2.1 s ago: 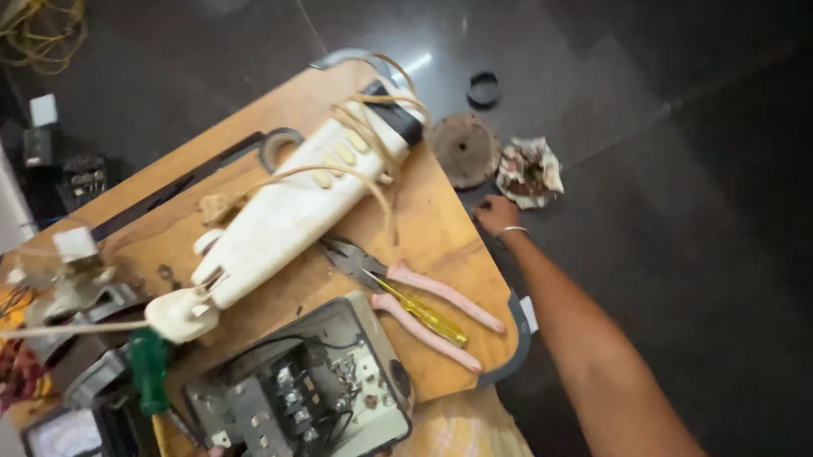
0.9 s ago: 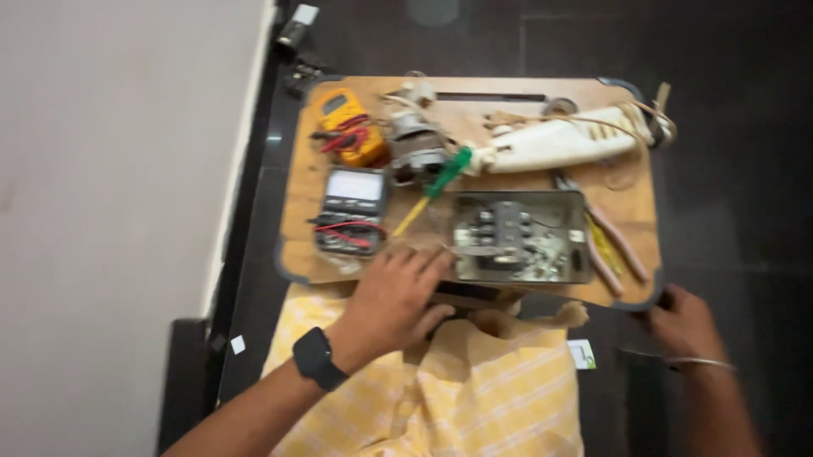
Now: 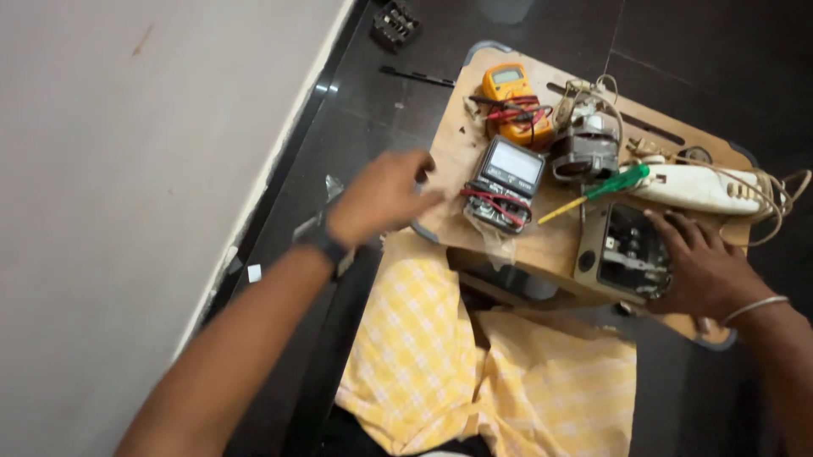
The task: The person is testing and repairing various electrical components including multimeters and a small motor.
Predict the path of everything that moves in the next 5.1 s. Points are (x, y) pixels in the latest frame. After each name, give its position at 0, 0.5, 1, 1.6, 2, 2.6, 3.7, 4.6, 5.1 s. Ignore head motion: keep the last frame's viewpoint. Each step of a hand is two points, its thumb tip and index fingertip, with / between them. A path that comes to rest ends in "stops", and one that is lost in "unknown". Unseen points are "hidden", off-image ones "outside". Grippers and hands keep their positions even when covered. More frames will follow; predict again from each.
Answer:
open grey metal switch box: (631, 255) (645, 249) (699, 269) (712, 277) (707, 270) (695, 270) (701, 277) (701, 278) (698, 271)
black electrical tape roll: (694, 157) (694, 157) (694, 157) (694, 157) (694, 157) (694, 157) (694, 157) (694, 157) (729, 136)
left hand: (451, 201)/(433, 175) (527, 211)/(509, 175) (618, 290)/(609, 278) (668, 327)/(718, 237) (658, 316)/(703, 234) (654, 314)/(692, 237) (666, 320)/(708, 240) (668, 319)/(711, 233) (666, 314)/(710, 232)
right hand: (640, 318)/(655, 212) (650, 307)/(671, 207) (812, 343)/outside (781, 353)/(776, 348) (766, 357)/(769, 354) (713, 369)/(722, 365) (769, 359)/(777, 363) (747, 258)/(747, 246) (730, 139)/(728, 129)

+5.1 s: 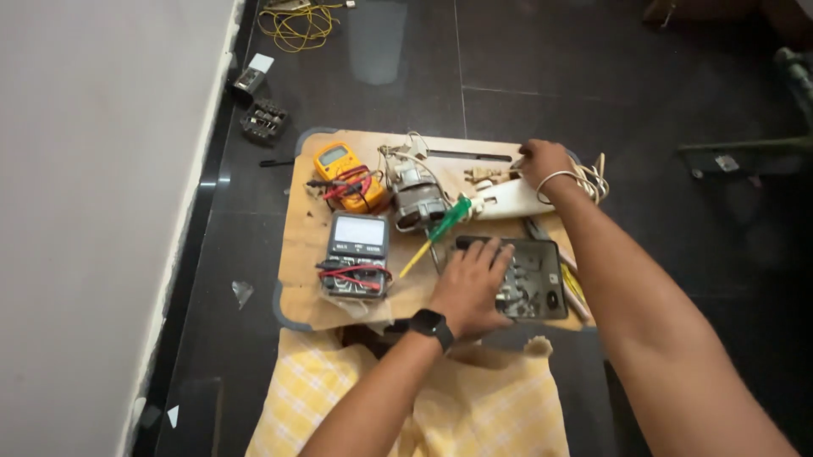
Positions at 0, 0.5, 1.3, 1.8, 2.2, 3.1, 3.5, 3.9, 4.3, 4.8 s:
black analog multimeter: (356, 255) (356, 255) (356, 255) (356, 255) (373, 255) (386, 256) (376, 252) (337, 220) (294, 191) (306, 218)
yellow digital multimeter: (349, 179) (349, 179) (349, 179) (349, 179) (349, 179) (349, 169) (366, 101) (414, 122) (407, 161) (368, 228)
black electrical tape roll: (525, 155) (497, 148) (486, 118) (491, 207) hidden hidden hidden hidden hidden (496, 244)
left hand: (506, 320)/(507, 244) (512, 323)/(509, 244) (517, 317)/(512, 240) (439, 246)/(420, 213) (378, 237)/(336, 206) (385, 246)/(360, 225) (410, 272)/(348, 211) (364, 213)/(291, 181) (275, 173)/(308, 184) (310, 202)/(298, 195)
right hand: (523, 158)/(521, 150) (509, 168)/(523, 156) (488, 135)/(497, 122) (494, 225)/(491, 210) (475, 212)/(475, 211) (338, 184)/(329, 130) (357, 119)/(352, 50) (404, 138)/(404, 67) (395, 183)/(403, 109) (354, 244)/(372, 198)

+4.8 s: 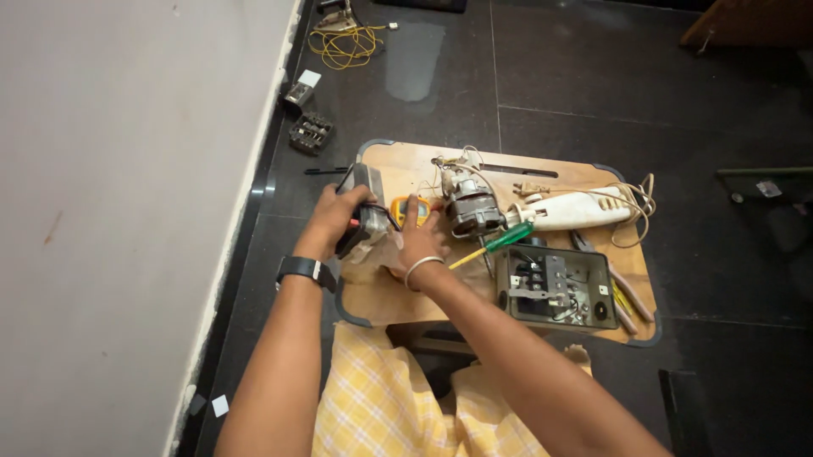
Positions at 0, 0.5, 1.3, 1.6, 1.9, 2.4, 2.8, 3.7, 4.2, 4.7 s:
black analog multimeter: (362, 209) (375, 221) (396, 228) (395, 226) (405, 223) (391, 218) stops
yellow digital multimeter: (412, 225) (422, 251) (440, 253) stops
fan motor with white plastic stand: (546, 211) (546, 211) (543, 218) (546, 210) (553, 207) (583, 189) (620, 191) (771, 361) (650, 421) (580, 386)
left hand: (370, 193)/(354, 189) (397, 219)/(350, 184) (415, 223)/(387, 187) (418, 220)/(384, 185) (434, 217)/(401, 183) (497, 205)/(468, 173) (544, 202)/(505, 150) (755, 313)/(726, 253) (700, 405)/(658, 372) outside/(804, 377)
right hand: (397, 239)/(416, 197) (411, 268)/(427, 216) (567, 239)/(539, 204) (571, 226)/(550, 193) (571, 221)/(557, 186) (590, 210)/(592, 173) (616, 216)/(628, 178) (746, 394)/(784, 369) (632, 443)/(650, 422) (574, 399)/(595, 385)

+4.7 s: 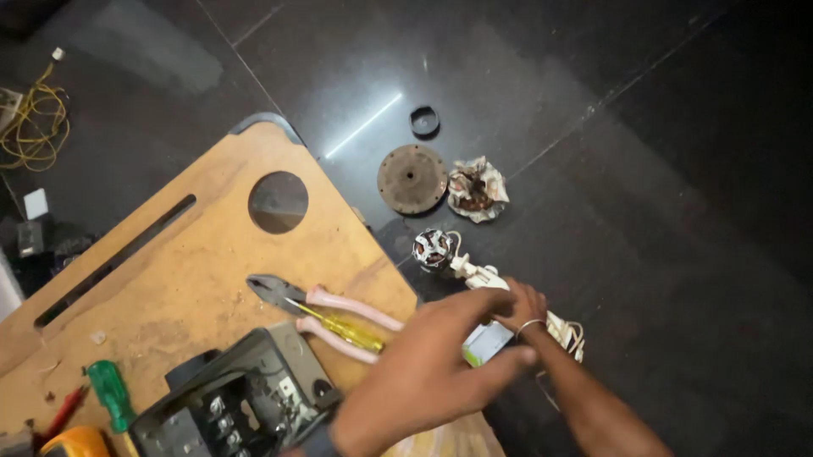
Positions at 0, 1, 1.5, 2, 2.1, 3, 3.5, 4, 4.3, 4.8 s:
fan motor with white plastic stand: (493, 286) (469, 268) (467, 279) (475, 278) (472, 279) outside stops
open grey metal switch box: (235, 406) (235, 406) (235, 406) (235, 406) (235, 406) (235, 406) (209, 406) (214, 382) (203, 378) (151, 341)
black electrical tape roll: (193, 368) (193, 368) (193, 368) (193, 368) (193, 368) (193, 368) (193, 368) (193, 368) (195, 299) (213, 225)
left hand: (532, 365)/(521, 307) (309, 403)/(312, 376) (312, 414)/(312, 379) (270, 396)/(256, 361) (231, 396)/(212, 359) outside outside/(102, 413) (202, 452)/(120, 374) (201, 446)/(112, 362) (170, 406)/(61, 337)
right hand: (486, 311)/(503, 276) (473, 290)/(485, 268) (473, 304)/(481, 268) (470, 300)/(492, 269) (473, 293)/(493, 269) (220, 331)/(232, 300) (265, 455)/(160, 368) (180, 376)/(152, 316) (185, 307)/(188, 292) (231, 223)/(222, 203)

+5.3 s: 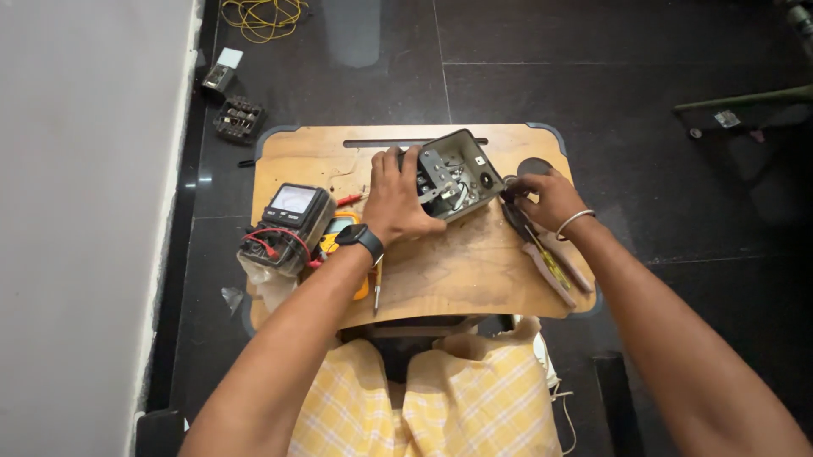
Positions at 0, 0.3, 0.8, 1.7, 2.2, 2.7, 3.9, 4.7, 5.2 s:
black analog multimeter: (287, 227) (287, 227) (287, 227) (287, 227) (287, 227) (299, 228) (356, 192) (373, 192) (424, 199)
open grey metal switch box: (446, 179) (453, 183) (455, 186) (449, 184) (442, 183) (446, 194) (421, 238) stops
black electrical tape roll: (512, 188) (522, 195) (536, 211) stops
left hand: (439, 222)/(413, 146) (437, 220)/(430, 140) (424, 228)/(435, 146) (438, 207)/(438, 147) (433, 209)/(429, 154) (329, 198)/(295, 156) (356, 201)/(328, 181) (411, 247)/(358, 174) (422, 239)/(381, 181)
right hand: (518, 200)/(512, 190) (530, 209)/(523, 201) (503, 169)/(501, 157) (456, 187)/(454, 145) (448, 211)/(458, 147) (453, 211)/(471, 153) (368, 274)/(396, 190) (488, 219)/(493, 213) (471, 196)/(471, 181)

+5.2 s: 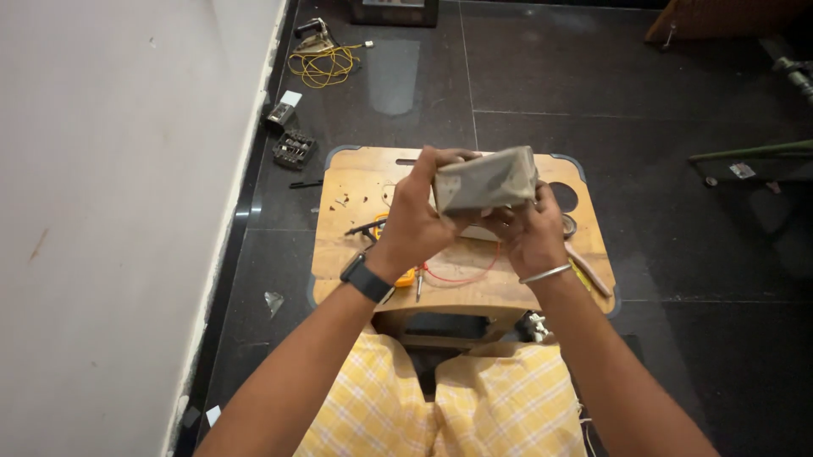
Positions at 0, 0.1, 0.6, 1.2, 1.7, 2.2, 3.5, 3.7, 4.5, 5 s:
black analog multimeter: (484, 182) (490, 192) (470, 230) (521, 214) (534, 221) (540, 219) (437, 208) (435, 206) (433, 206) (448, 198)
left hand: (485, 206)/(458, 158) (477, 226)/(467, 175) (503, 230)/(441, 192) (549, 244)/(508, 163) (545, 263)/(540, 177) (547, 263)/(560, 174) (420, 220)/(422, 197) (412, 208)/(422, 195) (428, 205)/(430, 204) (410, 206)/(383, 203)
right hand: (516, 189)/(513, 180) (518, 188)/(518, 176) (501, 207)/(503, 205) (514, 200)/(493, 181) (466, 230)/(470, 204) (520, 207)/(499, 183) (504, 233)/(513, 215) (477, 253)/(477, 230) (463, 250)/(462, 253) (475, 221)/(465, 214)

